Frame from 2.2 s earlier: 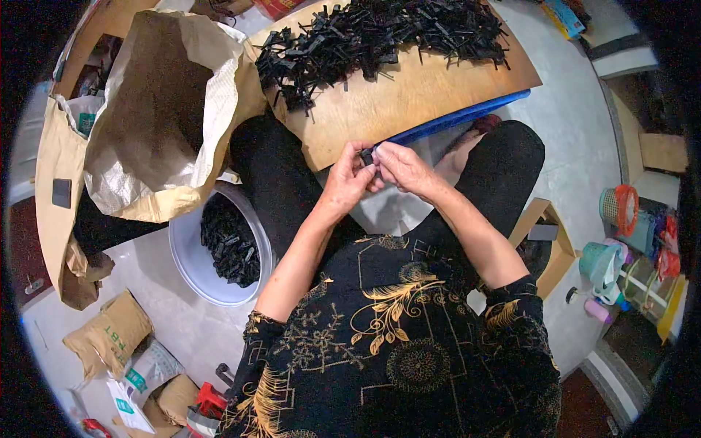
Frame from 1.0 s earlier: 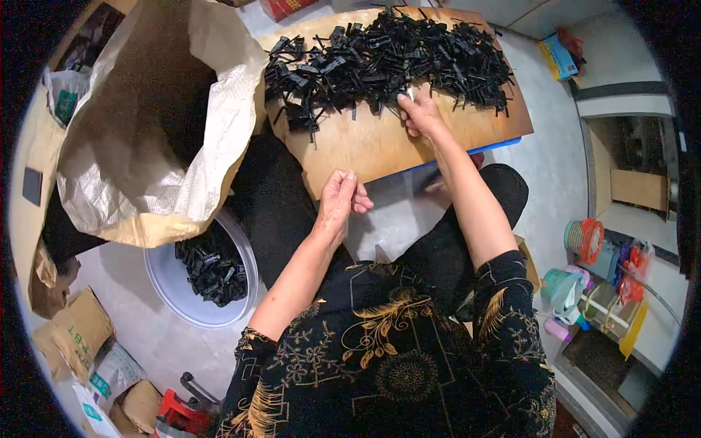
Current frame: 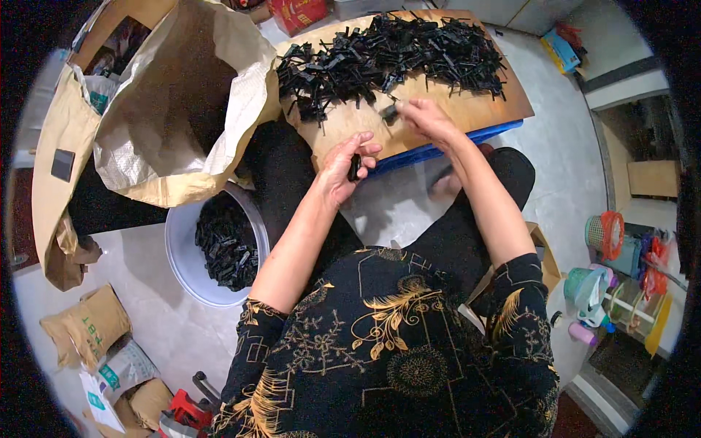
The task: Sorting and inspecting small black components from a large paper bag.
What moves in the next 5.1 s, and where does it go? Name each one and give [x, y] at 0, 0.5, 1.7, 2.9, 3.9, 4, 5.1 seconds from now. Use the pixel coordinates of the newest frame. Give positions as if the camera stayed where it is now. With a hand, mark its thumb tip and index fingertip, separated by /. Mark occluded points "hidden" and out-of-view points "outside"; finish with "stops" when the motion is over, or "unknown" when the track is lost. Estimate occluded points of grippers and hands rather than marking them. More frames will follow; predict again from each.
small black plastic component: [354, 168] [357, 182] hidden hidden hidden hidden hidden
small black plastic component: [390, 114] [379, 156] [365, 155] [370, 158] [333, 164] hidden hidden
small black plastic component: [384, 114] [402, 116] [402, 116] [402, 116] [402, 116] [399, 123] [370, 170]
left hand: [358, 132]/[371, 136] [368, 148]/[382, 146] [366, 157]/[369, 143] [379, 170]/[376, 147] [340, 169]/[332, 152] [307, 182]/[299, 164] [381, 178]/[377, 163]
right hand: [396, 106]/[404, 119] [387, 148]/[384, 154] [373, 153]/[365, 152] [379, 153]/[378, 164] [393, 136]/[391, 132] [405, 130]/[402, 121] [387, 166]/[378, 173]

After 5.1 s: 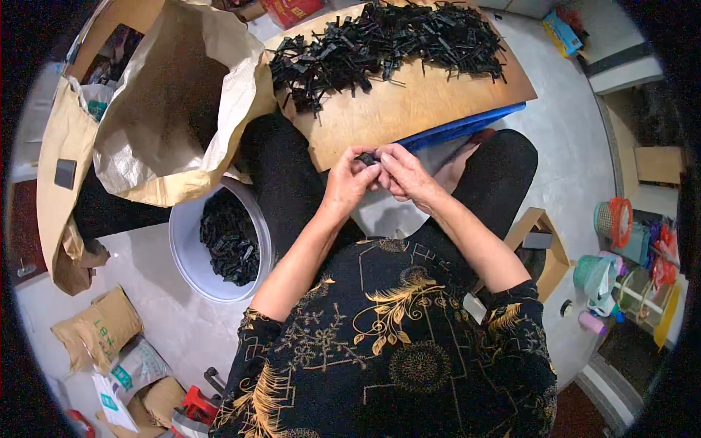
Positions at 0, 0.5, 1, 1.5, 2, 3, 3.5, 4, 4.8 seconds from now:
small black plastic component: [367, 159] [363, 155] [362, 154] [360, 155] [364, 157] [367, 143] [363, 137] [356, 138] [357, 176]
small black plastic component: hidden hidden hidden hidden hidden hidden [388, 73] [388, 73] [373, 139]
left hand: [380, 167]/[375, 152] [376, 166]/[370, 155] [374, 168]/[365, 156] [367, 162]/[360, 149] [359, 154]/[363, 138] [371, 159]/[371, 140] [367, 153]/[368, 136] [362, 144]/[362, 136] [379, 143]/[375, 128]
right hand: [385, 154]/[377, 162] [374, 159]/[372, 166] [371, 161]/[371, 168] [371, 158]/[371, 158] [378, 149]/[373, 153] [376, 150]/[366, 155] [372, 147]/[363, 148] [392, 102]/[398, 93] [389, 159]/[383, 147]

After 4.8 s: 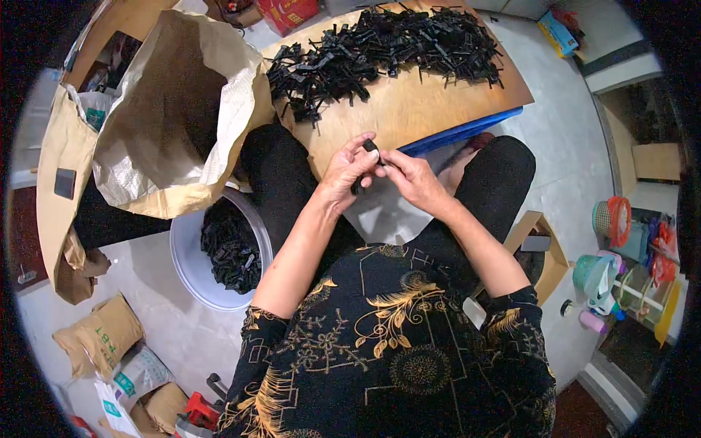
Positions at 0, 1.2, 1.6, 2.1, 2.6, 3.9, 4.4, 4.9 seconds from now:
small black plastic component: [371, 148] [365, 160] [353, 153] [373, 169] [373, 157] [358, 178] [356, 172] [356, 190]
small black plastic component: hidden hidden hidden hidden hidden [374, 93] [384, 102] [375, 158]
left hand: [377, 153]/[373, 137] [372, 167]/[365, 154] [355, 152]/[354, 137] [377, 167]/[385, 152] [374, 167]/[375, 148] [358, 150]/[363, 151] [360, 142]/[368, 142] [365, 150]/[375, 157]
right hand: [387, 167]/[381, 155] [373, 162]/[376, 165] [381, 159]/[377, 161] [383, 161]/[374, 163] [383, 159]/[373, 164] [373, 102]/[382, 92] [389, 115]/[385, 106] [394, 166]/[381, 150]

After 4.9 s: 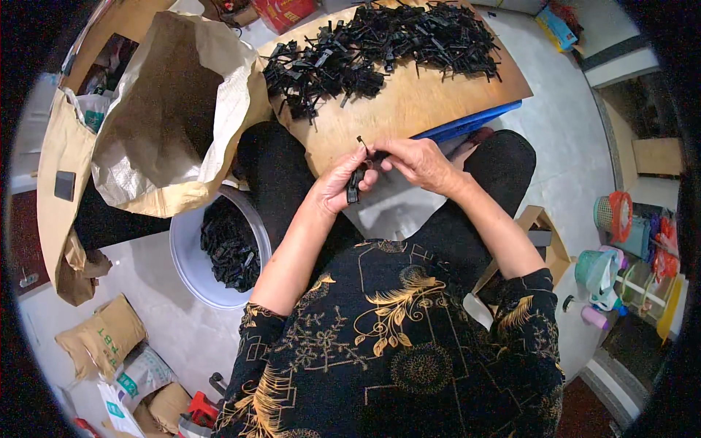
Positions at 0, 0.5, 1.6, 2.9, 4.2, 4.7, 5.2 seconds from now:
small black plastic component: [372, 154] [366, 154] [349, 145] [365, 166] [317, 165] hidden hidden
bunch of black plastic components: [305, 74] [305, 74] [305, 74] [305, 74] [305, 74] [311, 80] [327, 85]
left hand: [362, 147]/[373, 153] [375, 161]/[369, 145] [351, 144]/[351, 129] [377, 167]/[380, 151] [325, 168]/[324, 155] [216, 248]/[212, 240] [231, 245]/[227, 234]
right hand: [392, 162]/[379, 146] [384, 156]/[381, 159] [377, 152]/[372, 156] [375, 154]/[375, 157] [351, 127]/[345, 118] [282, 80]/[281, 62] [316, 91]/[306, 72]

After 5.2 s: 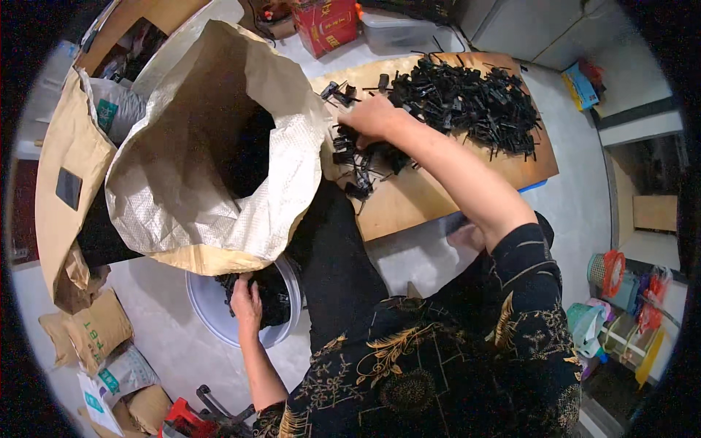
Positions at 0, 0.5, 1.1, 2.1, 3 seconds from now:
bunch of black plastic components: [375, 140] [395, 143] [402, 143] stops
small black plastic component: [356, 192] [356, 192] [350, 191] [380, 188] [395, 222]
left hand: [253, 285]/[249, 274] [248, 281]/[245, 272] [253, 290]/[251, 281] [392, 205]/[382, 186] [409, 229]/[403, 214]
right hand: [361, 143]/[352, 120] [410, 137]/[395, 122] [369, 202]/[364, 196] [407, 200]/[401, 200] [421, 225]/[416, 222]

